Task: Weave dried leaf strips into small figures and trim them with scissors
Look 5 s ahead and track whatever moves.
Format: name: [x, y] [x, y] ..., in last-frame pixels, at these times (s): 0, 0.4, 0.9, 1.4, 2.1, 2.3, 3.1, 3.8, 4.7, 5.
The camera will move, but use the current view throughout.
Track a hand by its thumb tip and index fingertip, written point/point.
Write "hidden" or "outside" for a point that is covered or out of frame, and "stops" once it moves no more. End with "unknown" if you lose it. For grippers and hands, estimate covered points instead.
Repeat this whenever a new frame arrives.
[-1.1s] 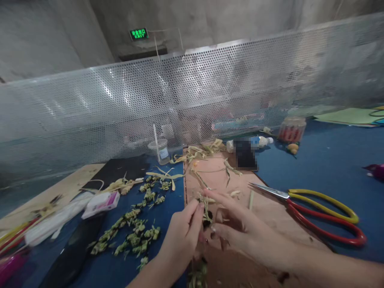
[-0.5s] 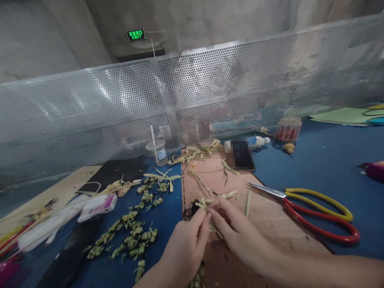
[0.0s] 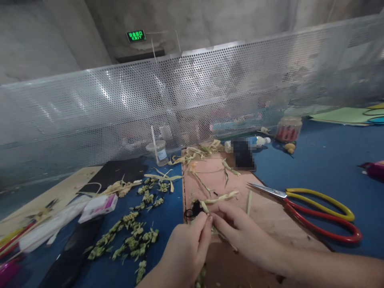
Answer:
partly woven dried leaf strip figure: [208, 213] [211, 216] [212, 218] [212, 222] [212, 222] [214, 223] [216, 227] [213, 223] [216, 227] [212, 225]
left hand: [208, 223]/[207, 242] [207, 222]/[207, 233] [208, 217]/[211, 232] [207, 213]/[207, 233] [202, 213]/[211, 227] [204, 219]/[212, 232] [209, 227]/[212, 241] [205, 213]/[209, 229] [206, 223]/[214, 234] [202, 217]/[208, 229]
right hand: [210, 216]/[211, 226] [211, 209]/[211, 220] [215, 209]/[213, 220] [217, 215]/[210, 219] [217, 211]/[216, 221] [217, 212]/[217, 221] [219, 212]/[220, 221] [220, 213]/[217, 218] [222, 217]/[224, 224] [214, 216]/[218, 222]

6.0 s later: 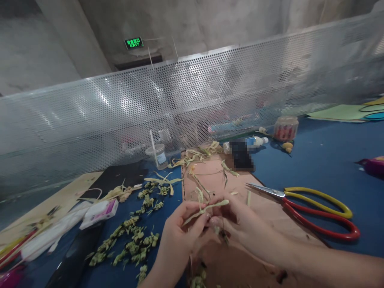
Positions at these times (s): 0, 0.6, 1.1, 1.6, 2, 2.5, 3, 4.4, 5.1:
partly woven dried leaf strip figure: [206, 210] [208, 212] [209, 217] [212, 223] [209, 220] [211, 223] [214, 224] [203, 211] [207, 221]
left hand: [208, 215]/[207, 212] [206, 213]/[204, 208] [206, 214]/[209, 212] [214, 220]/[210, 225] [208, 215]/[208, 218] [212, 215]/[211, 223] [213, 219]/[213, 226] [204, 211]/[203, 207] [212, 216]/[212, 219]
right hand: [212, 217]/[212, 212] [214, 228]/[208, 211] [215, 210]/[216, 220] [218, 214]/[221, 224] [218, 210]/[217, 218] [214, 214]/[215, 218] [220, 210]/[222, 221] [213, 234]/[215, 240] [215, 216]/[216, 224]

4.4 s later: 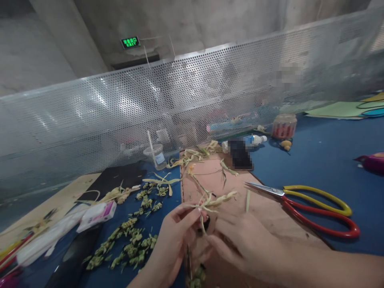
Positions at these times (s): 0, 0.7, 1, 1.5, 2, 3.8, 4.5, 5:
partly woven dried leaf strip figure: [202, 212] [205, 221] [207, 221] [221, 247] [224, 250] [213, 221] stops
left hand: [202, 211]/[202, 208] [211, 216]/[211, 220] [210, 217]/[209, 228] [225, 235]/[230, 245] [231, 246]/[233, 252] [213, 225]/[212, 220] [214, 224]/[215, 222] [211, 221]/[212, 222]
right hand: [212, 234]/[215, 241] [214, 216]/[215, 225] [219, 219]/[220, 226] [211, 226]/[209, 229] [205, 232]/[207, 236] unknown

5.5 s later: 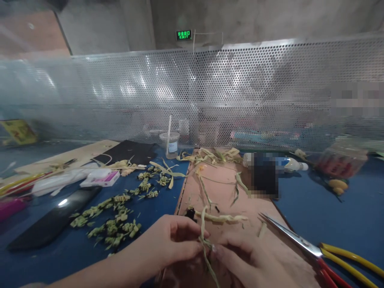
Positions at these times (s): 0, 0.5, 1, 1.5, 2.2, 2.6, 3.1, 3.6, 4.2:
left hand: [206, 249]/[209, 240] [205, 247]/[203, 244] [203, 229]/[206, 242] [205, 250]/[208, 236] [202, 243]/[204, 227] [207, 251]/[206, 257] [205, 273]/[203, 260] [203, 255]/[196, 245] [204, 250]/[196, 243]
right hand: [212, 247]/[213, 269] [218, 262]/[223, 278] [219, 254]/[224, 274] [209, 252]/[214, 272] [211, 249]/[219, 266] [212, 248]/[220, 264] [211, 249]/[220, 267] [207, 247]/[217, 269] [206, 248]/[209, 265]

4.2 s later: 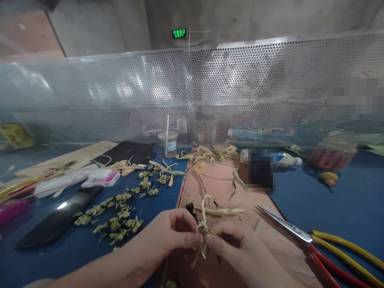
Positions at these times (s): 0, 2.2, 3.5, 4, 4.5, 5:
partly woven dried leaf strip figure: [203, 231] [207, 237] [206, 235] [207, 236] [204, 233] [202, 239]
left hand: [203, 239]/[195, 235] [210, 252]/[205, 230] [210, 251]/[209, 235] [210, 251]/[209, 240] [205, 234]/[203, 232] [205, 246]/[206, 241]

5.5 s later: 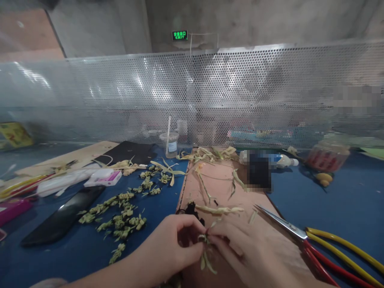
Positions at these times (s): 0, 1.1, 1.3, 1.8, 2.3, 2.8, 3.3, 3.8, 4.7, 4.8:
partly woven dried leaf strip figure: [205, 242] [207, 241] [207, 240] [207, 253] [207, 254] [205, 255] [203, 258] [203, 256] [204, 252] [203, 249]
left hand: [206, 248]/[209, 247] [208, 235]/[204, 242] [209, 233]/[204, 242] [206, 243]/[200, 253] [207, 242]/[200, 254] [209, 242]/[199, 255] [208, 241]/[201, 255] [209, 238]/[203, 254] [199, 229]/[202, 238] [198, 231]/[200, 237]
right hand: [216, 239]/[207, 241] [220, 219]/[217, 212] [214, 222]/[210, 223] [218, 255]/[206, 249] [216, 258]/[205, 259] [218, 259]/[207, 263] [214, 271]/[204, 264] [211, 248]/[210, 232] [211, 244]/[202, 222] [211, 242]/[203, 223]

